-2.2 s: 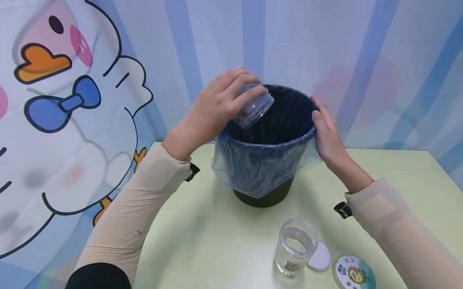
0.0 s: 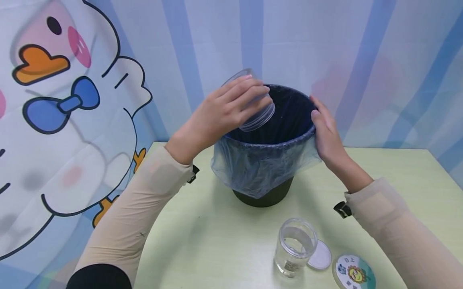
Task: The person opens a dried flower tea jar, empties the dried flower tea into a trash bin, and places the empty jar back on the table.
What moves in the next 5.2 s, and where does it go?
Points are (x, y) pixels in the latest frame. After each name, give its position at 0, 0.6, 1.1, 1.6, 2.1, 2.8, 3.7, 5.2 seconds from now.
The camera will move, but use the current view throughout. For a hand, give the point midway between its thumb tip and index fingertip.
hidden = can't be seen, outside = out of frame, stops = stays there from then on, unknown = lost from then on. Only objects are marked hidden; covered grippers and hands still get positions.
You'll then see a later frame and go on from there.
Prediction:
short wide clear plastic jar: (249, 100) (240, 95) (236, 94) (235, 93) (230, 90) (212, 90) (193, 101) (186, 143)
left hand: (256, 100) (241, 89) (236, 94) (237, 97) (231, 95) (215, 95) (198, 103) (191, 142)

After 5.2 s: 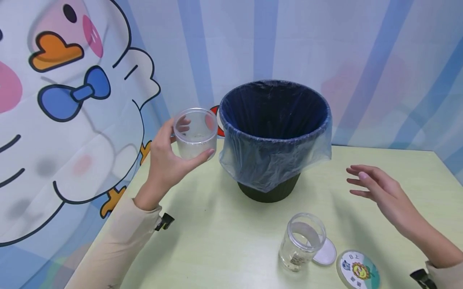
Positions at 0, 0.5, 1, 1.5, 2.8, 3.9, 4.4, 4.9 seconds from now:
short wide clear plastic jar: (196, 135) (202, 146) (201, 158) (208, 174) (230, 215) (245, 237) (248, 241) (249, 242)
left hand: (201, 135) (207, 145) (207, 154) (212, 171) (234, 208) (246, 231) (249, 234) (249, 236)
right hand: (343, 169) (344, 173) (344, 178) (345, 184) (349, 196) (352, 204) (352, 206) (352, 208)

